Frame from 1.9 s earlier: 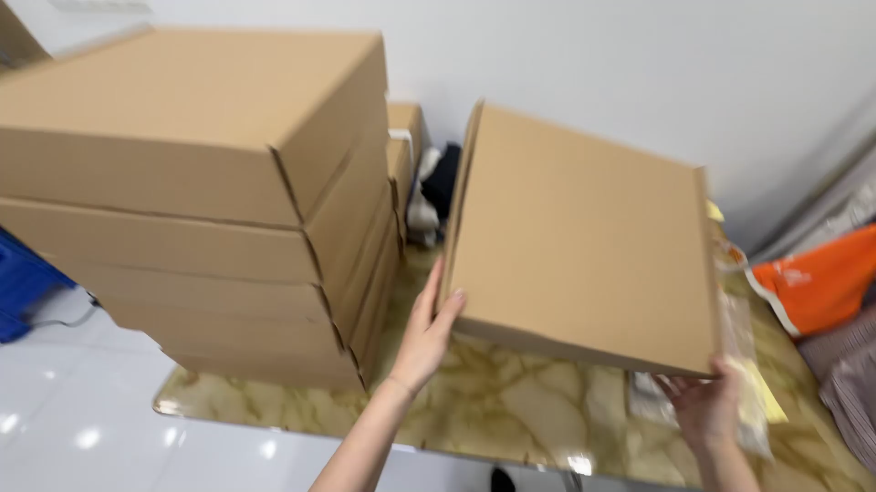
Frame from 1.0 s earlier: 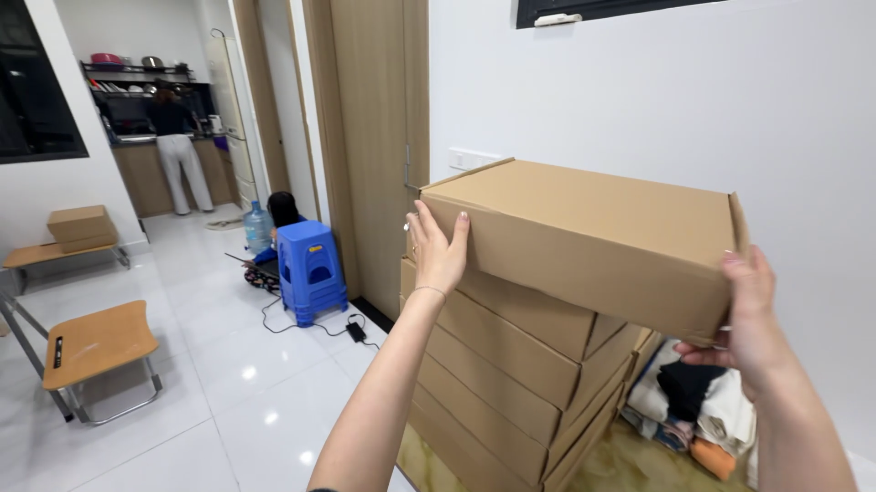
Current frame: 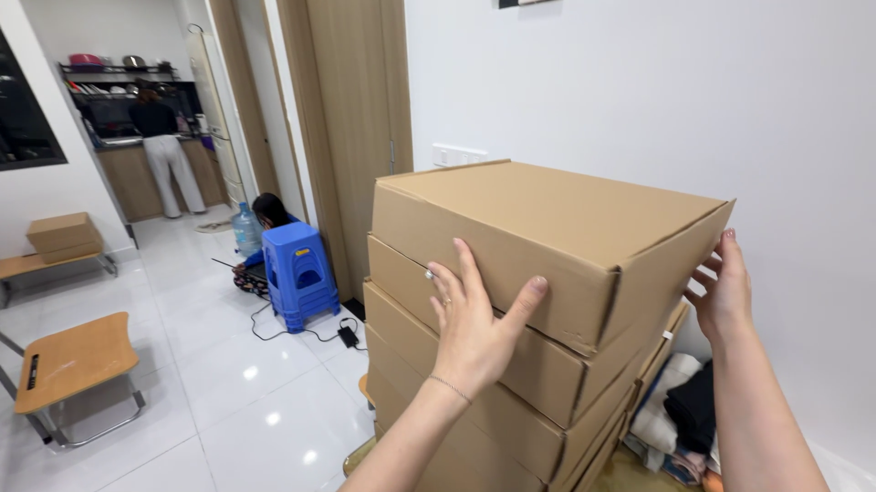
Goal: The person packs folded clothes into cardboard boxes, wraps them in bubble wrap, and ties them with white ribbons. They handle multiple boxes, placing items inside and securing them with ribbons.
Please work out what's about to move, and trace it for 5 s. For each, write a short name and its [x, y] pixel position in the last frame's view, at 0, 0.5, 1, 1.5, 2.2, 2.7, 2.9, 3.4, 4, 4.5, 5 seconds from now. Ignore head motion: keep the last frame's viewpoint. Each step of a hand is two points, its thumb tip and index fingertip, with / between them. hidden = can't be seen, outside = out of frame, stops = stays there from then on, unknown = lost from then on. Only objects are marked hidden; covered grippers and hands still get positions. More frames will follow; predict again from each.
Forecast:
plain cardboard box: [547, 239] [546, 243] [562, 254] stops
left hand: [536, 281]/[452, 243] [560, 323]/[472, 278] outside/[785, 473] outside outside outside outside outside outside outside outside
right hand: [729, 232]/[703, 245] [710, 243]/[700, 249] outside outside outside outside outside outside outside outside outside

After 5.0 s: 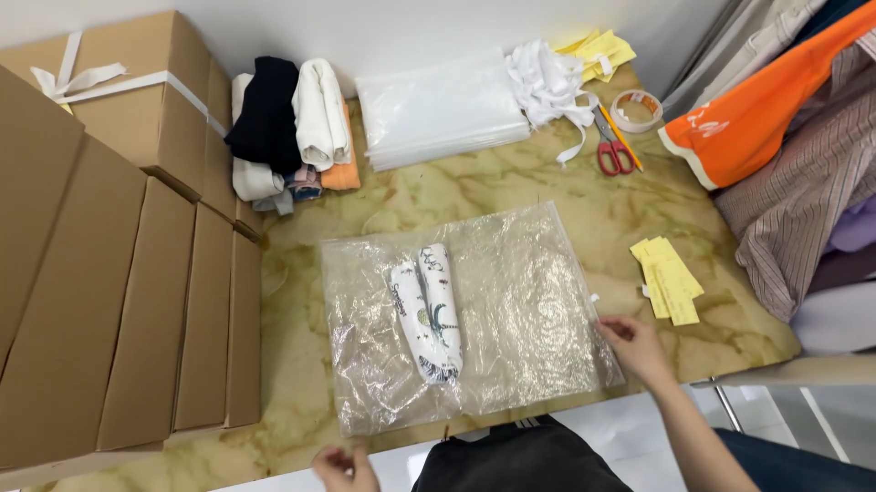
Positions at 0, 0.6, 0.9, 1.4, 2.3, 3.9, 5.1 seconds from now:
clear plastic zip bag: [465, 317] [455, 323] [469, 322] [475, 321] [461, 318] [441, 264] [457, 313]
rolled white printed garment: [428, 314] [428, 314] [428, 314] [432, 295] [687, 238] [225, 98] [225, 98]
left hand: [360, 442]/[338, 448] [582, 312]/[567, 320] [599, 316]/[589, 318] [434, 311]/[425, 299] [440, 321]/[417, 303] [398, 310]/[392, 295] [476, 374]/[446, 338]
right hand: [596, 328]/[596, 322] [593, 346]/[580, 340] [560, 271]/[560, 267] [445, 313]/[456, 292] [693, 264]/[686, 200] [382, 187]/[380, 190] [474, 372]/[467, 332]

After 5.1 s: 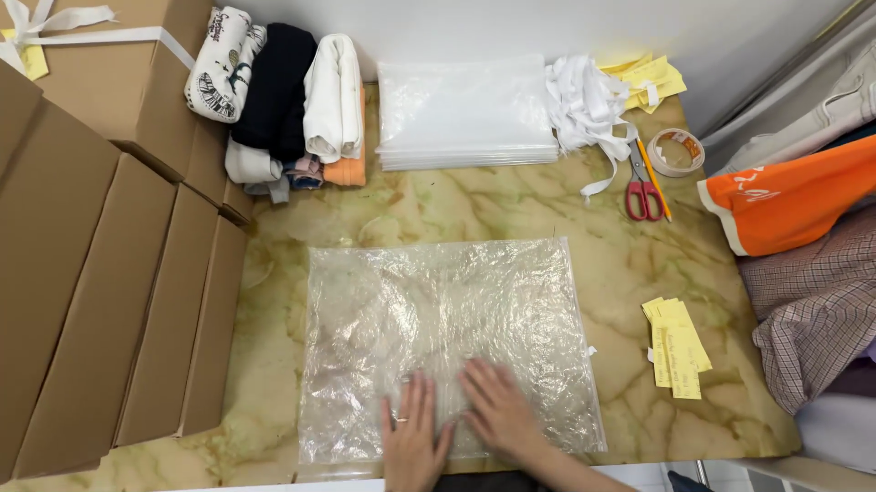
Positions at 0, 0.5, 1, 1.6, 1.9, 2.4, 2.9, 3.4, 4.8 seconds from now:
clear plastic zip bag: [449, 348] [458, 348] [512, 364] [525, 353] [523, 343] [521, 331] [530, 324] [532, 347] [511, 240]
left hand: [458, 420]/[432, 377] [328, 410]/[301, 412] [474, 401]/[470, 405] [558, 405]/[550, 386] [529, 414]/[513, 358] [529, 418]/[514, 359] [506, 343]/[512, 309] [505, 273]/[506, 236] [422, 200]/[428, 202]
right hand: [457, 415]/[457, 371] [558, 402]/[559, 362] [563, 384]/[558, 371] [572, 312]/[580, 338] [561, 320]/[562, 326] [506, 316]/[508, 284] [515, 333]/[523, 303] [511, 420]/[542, 401] unknown

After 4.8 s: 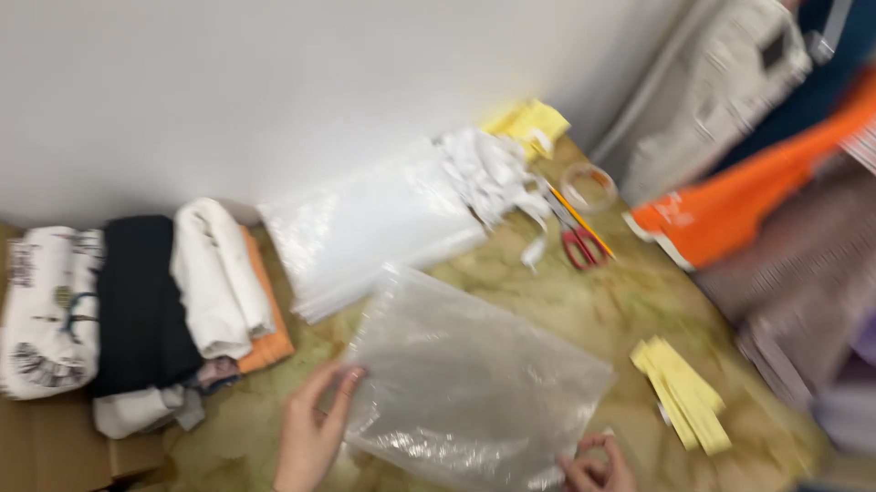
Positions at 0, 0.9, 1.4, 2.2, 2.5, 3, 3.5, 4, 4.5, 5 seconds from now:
clear plastic zip bag: [472, 383] [376, 233] stops
cardboard gift box: outside outside outside outside outside outside outside outside [419, 373] [485, 446]
yellow paper note: outside outside outside hidden hidden hidden hidden outside [400, 372] [498, 459]
white ribbon: outside outside outside outside outside outside outside outside [380, 382] [491, 461]
left hand: [354, 377]/[363, 371] [309, 275]/[269, 263] [367, 268]/[347, 247] outside outside outside outside outside outside outside

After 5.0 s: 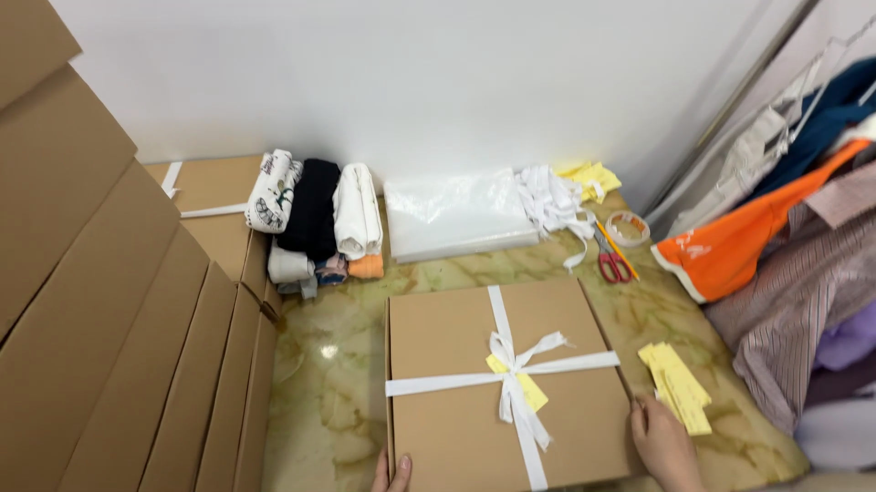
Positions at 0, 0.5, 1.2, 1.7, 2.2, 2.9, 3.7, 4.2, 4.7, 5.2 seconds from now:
yellow paper note: [517, 383] [517, 379] [553, 403] [674, 391] [675, 381] stops
white ribbon: [513, 373] [518, 371] [518, 371] [518, 371] [515, 369] [517, 363] [515, 367] [514, 371] [513, 374] [486, 388]
left hand: [407, 462]/[390, 442] [402, 464]/[391, 447] [497, 417]/[485, 384] [521, 411]/[514, 385] [492, 409]/[504, 394] [507, 384]/[498, 369] [479, 453]/[490, 454] [511, 375]/[508, 374] [514, 371]/[511, 371] [475, 390]/[468, 391]
right hand: [632, 413]/[633, 410] [534, 392]/[548, 397] [576, 411]/[588, 420] [693, 398]/[697, 401] [539, 357]/[527, 347] [609, 313]/[613, 287] [559, 341]/[559, 338] [556, 348]/[557, 328] stops

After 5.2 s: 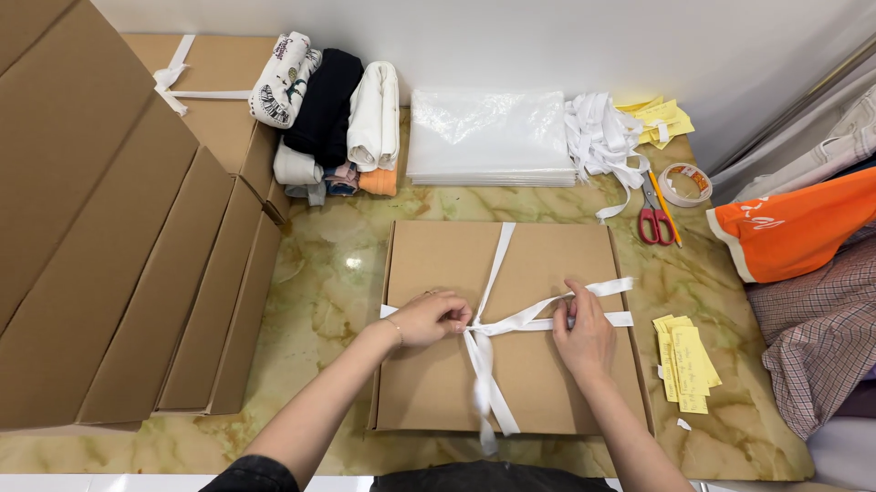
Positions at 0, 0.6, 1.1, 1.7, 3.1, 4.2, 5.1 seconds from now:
white ribbon: [479, 328] [479, 321] [479, 317] [484, 313] [541, 311] outside outside
left hand: [467, 328]/[460, 327] [473, 323]/[467, 321] [475, 234]/[481, 243] [484, 356]/[471, 346] [479, 315]/[476, 306] outside outside
right hand: [564, 305]/[567, 284] [563, 303]/[566, 282] [564, 303]/[566, 282] [496, 265]/[519, 257] [758, 160]/[776, 136] outside [758, 66]/[703, 108]

